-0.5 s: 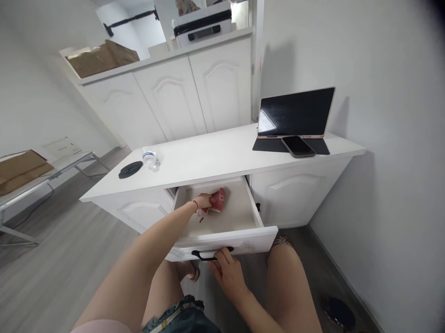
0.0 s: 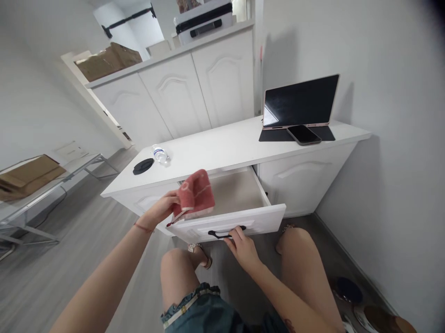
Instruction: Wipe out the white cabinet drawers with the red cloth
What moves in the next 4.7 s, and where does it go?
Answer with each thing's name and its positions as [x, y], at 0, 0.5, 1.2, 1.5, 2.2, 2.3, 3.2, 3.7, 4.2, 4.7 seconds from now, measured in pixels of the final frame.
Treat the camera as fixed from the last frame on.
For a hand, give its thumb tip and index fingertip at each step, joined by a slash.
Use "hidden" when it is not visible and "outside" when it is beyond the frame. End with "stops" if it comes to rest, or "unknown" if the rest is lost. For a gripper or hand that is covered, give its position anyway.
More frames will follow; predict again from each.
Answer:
red patterned cloth: [195, 194] [181, 217] [220, 204] [235, 200] [258, 198] [258, 198] [266, 212] [255, 216] [231, 224] [207, 227]
white drawer with black handle: [227, 222] [224, 214] [223, 204] stops
left hand: [183, 203]/[184, 199] [173, 232]/[177, 218] [211, 213]/[217, 198] [226, 209]/[234, 196] [251, 210]/[259, 198] [252, 211]/[260, 200] [263, 226]/[268, 217] [249, 232]/[254, 223] [226, 237]/[232, 229] [203, 243]/[210, 231]
right hand: [226, 238]/[228, 238] [225, 229]/[227, 228] [231, 228]/[227, 220] [252, 239]/[248, 235] [270, 234]/[268, 233] [272, 234]/[269, 233] [280, 235]/[277, 234] [277, 234]/[275, 234] [268, 235]/[266, 234] [262, 235]/[261, 234]

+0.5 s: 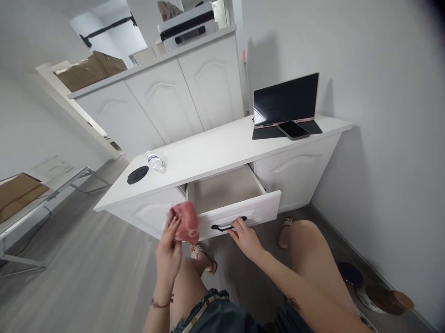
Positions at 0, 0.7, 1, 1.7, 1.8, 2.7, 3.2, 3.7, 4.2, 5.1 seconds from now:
red patterned cloth: [184, 222] [222, 204] [237, 199] [258, 194] [259, 195] [267, 208] [256, 214] [234, 224] [210, 231] [199, 215]
white drawer with black handle: [228, 214] [226, 203] stops
left hand: [178, 238]/[180, 223] [214, 215]/[219, 199] [228, 209]/[235, 195] [253, 207]/[260, 194] [254, 208]/[261, 196] [266, 222]/[270, 212] [252, 230]/[256, 220] [231, 238]/[236, 229] [208, 248]/[214, 234] [195, 229]/[204, 219]
right hand: [229, 229]/[231, 229] [235, 228]/[230, 220] [257, 236]/[252, 232] [274, 229]/[271, 228] [275, 229]/[272, 228] [283, 228]/[280, 228] [280, 228]/[277, 228] [271, 230]/[269, 229] [266, 231]/[264, 230] [268, 232]/[266, 231]

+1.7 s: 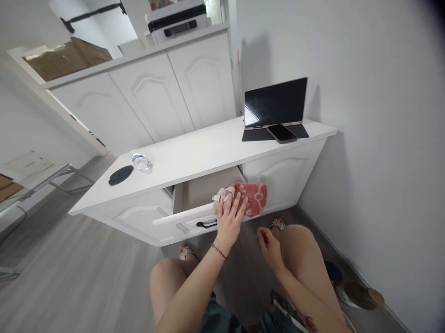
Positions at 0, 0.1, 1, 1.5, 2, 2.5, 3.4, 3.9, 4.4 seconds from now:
red patterned cloth: [245, 199] [246, 199] [254, 212] [244, 217] [221, 228] [197, 235] [184, 220] [209, 217] [241, 207]
left hand: [239, 212]/[246, 199] [240, 213]/[248, 200] [253, 226]/[256, 216] [239, 233]/[243, 223] [218, 242]/[223, 232] [194, 252]/[200, 238] [179, 235]/[189, 224] [204, 230]/[212, 221] [238, 219]/[245, 210]
right hand: [260, 234]/[257, 232] [261, 233]/[259, 232] [268, 232]/[266, 231] [266, 232]/[264, 232] [257, 234]/[256, 233] [252, 235]/[251, 234] [254, 236]/[253, 235] stops

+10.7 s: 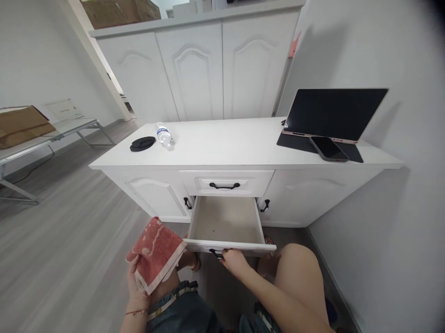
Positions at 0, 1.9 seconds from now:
red patterned cloth: [156, 253] [222, 225]
left hand: [142, 256]/[146, 243] [225, 236]/[225, 219]

